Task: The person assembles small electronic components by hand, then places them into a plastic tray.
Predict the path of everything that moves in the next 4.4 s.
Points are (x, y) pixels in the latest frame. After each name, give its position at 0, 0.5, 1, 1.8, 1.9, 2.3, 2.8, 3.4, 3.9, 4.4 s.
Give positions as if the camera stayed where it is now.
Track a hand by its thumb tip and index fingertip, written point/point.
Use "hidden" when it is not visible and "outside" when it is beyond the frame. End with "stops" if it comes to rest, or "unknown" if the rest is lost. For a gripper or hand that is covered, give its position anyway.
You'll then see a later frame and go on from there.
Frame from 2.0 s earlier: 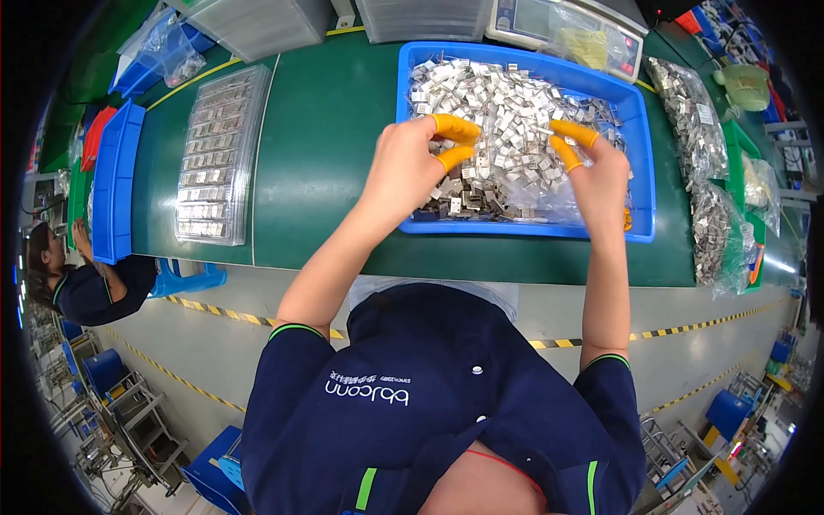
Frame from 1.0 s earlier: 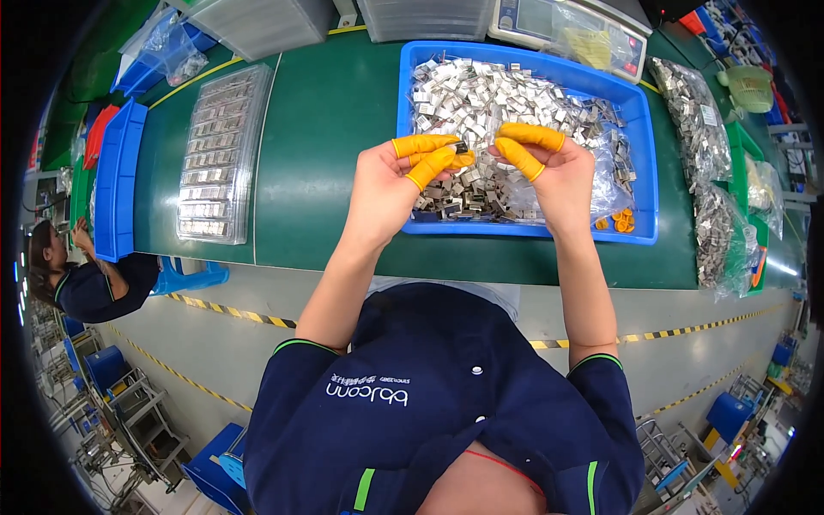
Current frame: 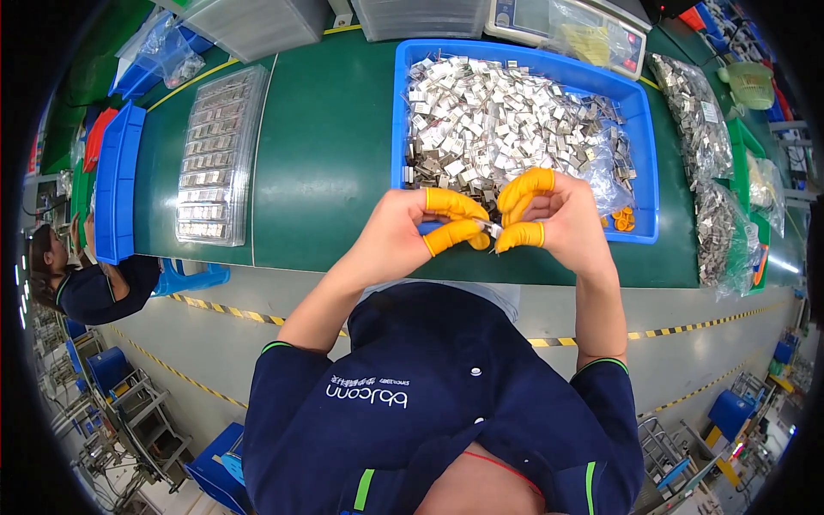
small dark connector insert: (484, 227) (502, 235) (498, 209) (489, 211) (492, 201) hidden hidden hidden hidden hidden
small silver metal shell: (496, 230) (514, 237) (507, 214) (494, 213) (496, 204) hidden hidden hidden hidden hidden
small dark connector insert: hidden hidden hidden hidden hidden hidden (463, 141) (463, 145) (466, 153) (489, 221)
small silver metal shell: hidden hidden hidden hidden hidden hidden hidden (484, 148) (477, 157) (494, 224)
left hand: (471, 231)/(477, 217) (489, 232)/(500, 223) (482, 214)/(489, 212) (482, 211)/(488, 201) (477, 208)/(483, 192) (449, 166)/(449, 147) (462, 156)/(453, 140) (451, 151)/(457, 136) (457, 161)/(462, 148) (481, 224)/(489, 224)
right hand: (502, 232)/(500, 204) (515, 237)/(509, 212) (508, 230)/(502, 200) (487, 230)/(485, 191) (491, 218)/(490, 185) (587, 136)/(591, 112) (522, 151)/(526, 140) (492, 161)/(490, 133) (493, 173)/(497, 150) (493, 244)/(484, 203)

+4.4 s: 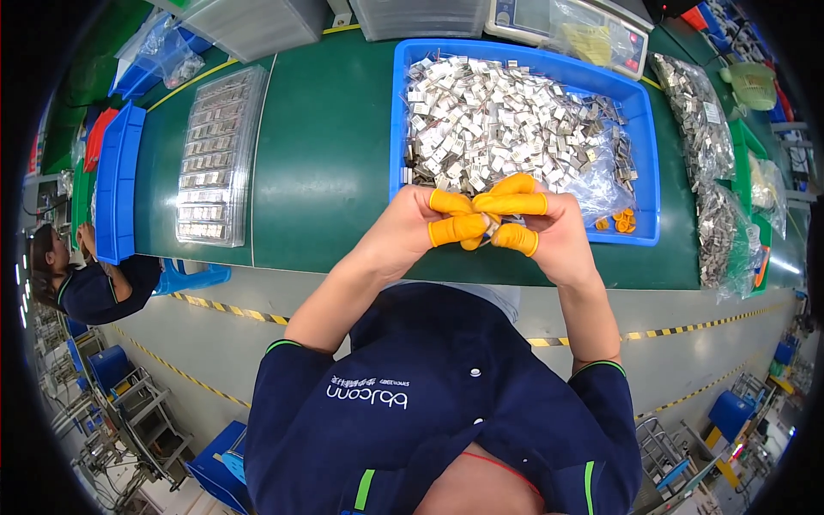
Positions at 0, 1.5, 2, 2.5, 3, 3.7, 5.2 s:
small dark connector insert: hidden (465, 154) (465, 153) (466, 164) (474, 200) hidden hidden
small silver metal shell: hidden (495, 147) (474, 151) (477, 167) (484, 206) (577, 127) hidden
left hand: (480, 226)/(487, 225) (449, 161)/(451, 144) (457, 166)/(456, 140) (455, 172)/(452, 153) (463, 203)/(444, 164) (486, 162)/(476, 142) (498, 140)/(499, 136)
right hand: (491, 246)/(482, 204) (501, 156)/(501, 137) (487, 160)/(486, 141) (494, 179)/(493, 161) (492, 213)/(487, 181) (577, 147)/(579, 129) (562, 126)/(566, 115)

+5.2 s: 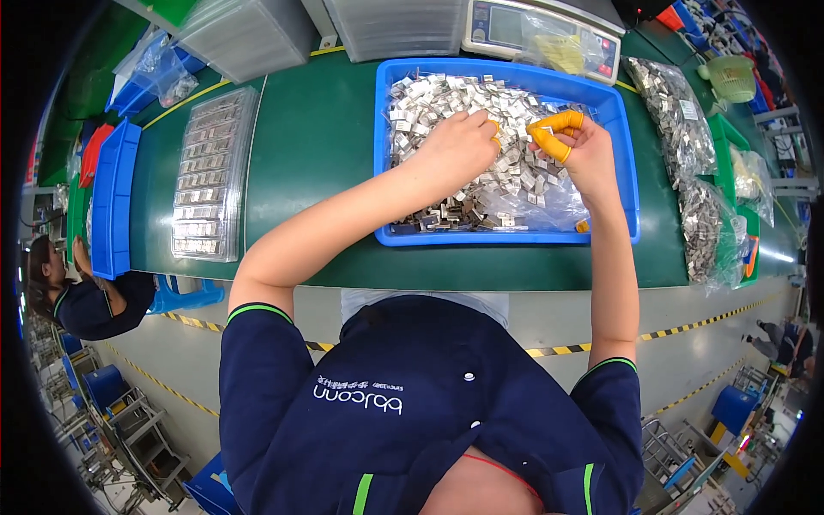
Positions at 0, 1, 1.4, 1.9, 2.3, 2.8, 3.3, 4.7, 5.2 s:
small silver metal shell: (529, 129) (476, 156) (516, 148) (502, 150) (473, 158) (463, 191) (481, 255) hidden hidden
small dark connector insert: hidden hidden hidden hidden (440, 152) (446, 183) (476, 251) hidden hidden
left hand: (476, 153)/(477, 149) (443, 175)/(443, 157) (454, 180)/(453, 159) (457, 187)/(458, 171) (443, 170)/(436, 154) (446, 200)/(440, 182) (467, 254)/(474, 238) (441, 177)/(440, 164) (432, 151)/(428, 132)
right hand: (536, 134)/(541, 124) (492, 155)/(487, 135) (526, 150)/(520, 139) (512, 158)/(510, 147) (482, 170)/(480, 154) (471, 203)/(478, 188) (476, 290)/(462, 232) (471, 163)/(467, 143) (467, 153)/(471, 134)

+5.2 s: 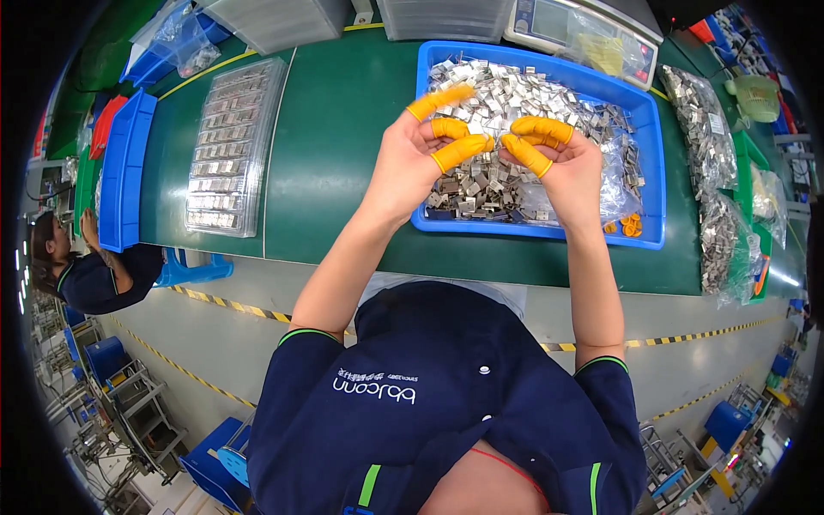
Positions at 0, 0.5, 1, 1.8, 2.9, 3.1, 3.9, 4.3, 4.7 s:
small dark connector insert: (489, 142) (490, 145) (508, 190) hidden hidden hidden hidden hidden hidden
small silver metal shell: (506, 136) (504, 149) (514, 199) hidden hidden hidden hidden hidden hidden
small dark connector insert: hidden hidden hidden hidden (481, 149) (480, 155) (492, 169) (516, 232) hidden
small silver metal shell: hidden hidden hidden hidden (504, 144) (503, 147) (504, 170) (523, 235) (577, 143)
left hand: (478, 138)/(473, 118) (477, 151)/(475, 129) (500, 189)/(498, 144) (474, 172)/(482, 153) (474, 155)/(472, 136) (475, 165)/(473, 145) (478, 180)/(480, 163) (498, 234)/(505, 217) (516, 158)/(523, 140)
right hand: (511, 143)/(515, 125) (512, 160)/(514, 137) (512, 204)/(514, 164) (608, 154)/(618, 131) (515, 153)/(514, 135) (508, 156)/(505, 131) (519, 181)/(524, 160) (528, 234)/(526, 198) (576, 160)/(580, 143)

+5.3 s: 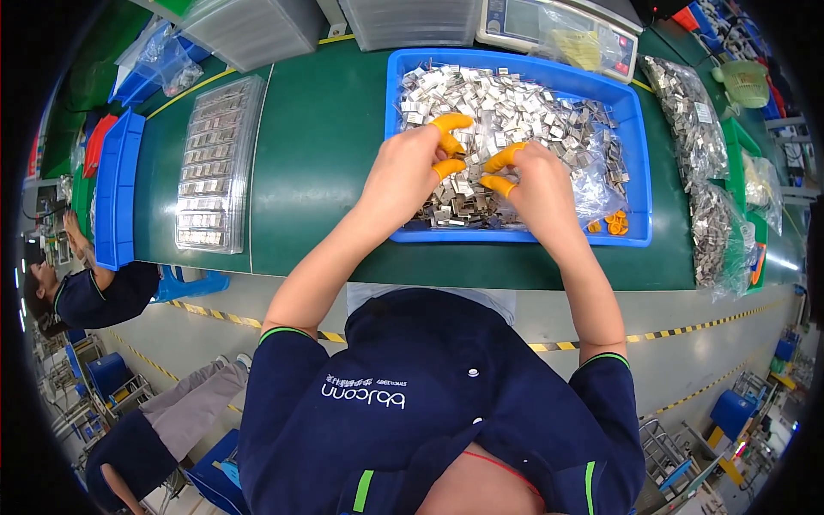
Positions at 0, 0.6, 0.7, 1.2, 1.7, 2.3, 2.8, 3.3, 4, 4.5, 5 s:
small dark connector insert: hidden (458, 160) (456, 163) (472, 171) (504, 230) hidden hidden hidden hidden hidden hidden
small silver metal shell: hidden (480, 152) (480, 150) (480, 170) (509, 232) hidden hidden hidden hidden hidden hidden
small dark connector insert: hidden hidden hidden hidden hidden hidden (460, 144) (460, 137) (466, 140) (482, 186) (501, 158)
small silver metal shell: hidden hidden hidden hidden hidden hidden hidden hidden (480, 146) (484, 194) (505, 160)
left hand: (449, 165)/(450, 137) (448, 169)/(443, 145) (449, 171)/(442, 150) (461, 181)/(460, 161) (489, 237)/(491, 218) (470, 173)/(468, 159) (447, 151)/(442, 134) (459, 150)/(462, 133) (453, 151)/(455, 135) (469, 178)/(477, 176) (490, 164)/(492, 151)
right hand: (500, 181)/(504, 168) (491, 158)/(485, 138) (494, 155)/(488, 138) (490, 179)/(490, 158) (505, 243)/(503, 217) (507, 179)/(507, 165) (516, 168)/(513, 153) (478, 165)/(471, 144) (490, 164)/(497, 142) (481, 205)/(478, 159) (505, 174)/(501, 143)

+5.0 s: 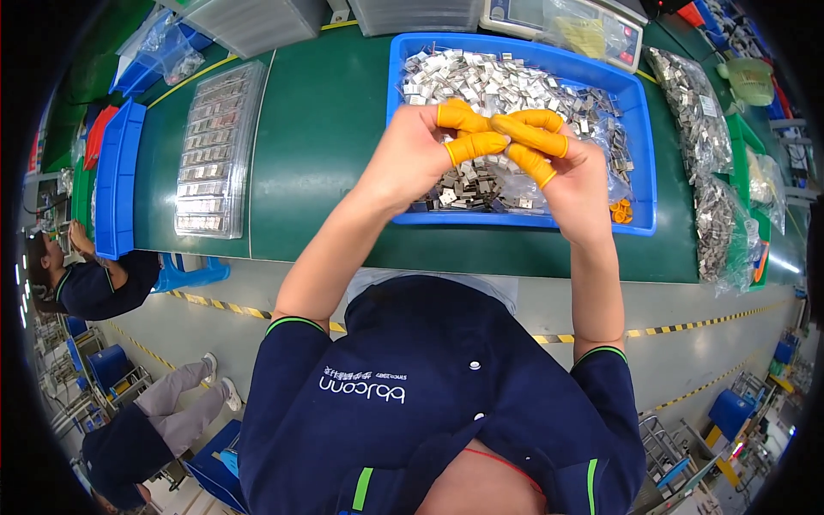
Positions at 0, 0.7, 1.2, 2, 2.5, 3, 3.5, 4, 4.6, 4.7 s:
small dark connector insert: hidden hidden (455, 134) (476, 162) (478, 184) (479, 226) (485, 220) hidden hidden hidden
small silver metal shell: hidden hidden (475, 137) (489, 166) (490, 187) (488, 227) (489, 222) hidden hidden hidden
left hand: (492, 147)/(493, 134) (443, 152)/(449, 139) (442, 141)/(441, 122) (461, 169)/(465, 153) (461, 188)/(467, 167) (465, 235)/(468, 213) (474, 228)/(479, 208) (458, 174)/(459, 156) (452, 170)/(451, 157) (453, 159)/(451, 147)
right hand: (508, 157)/(503, 125) (488, 173)/(487, 158) (481, 147)/(488, 134) (498, 180)/(498, 168) (506, 199)/(508, 180) (507, 226)/(507, 210) (487, 227)/(488, 202) (537, 142)/(539, 120) (507, 172)/(512, 164) (507, 171)/(512, 163)

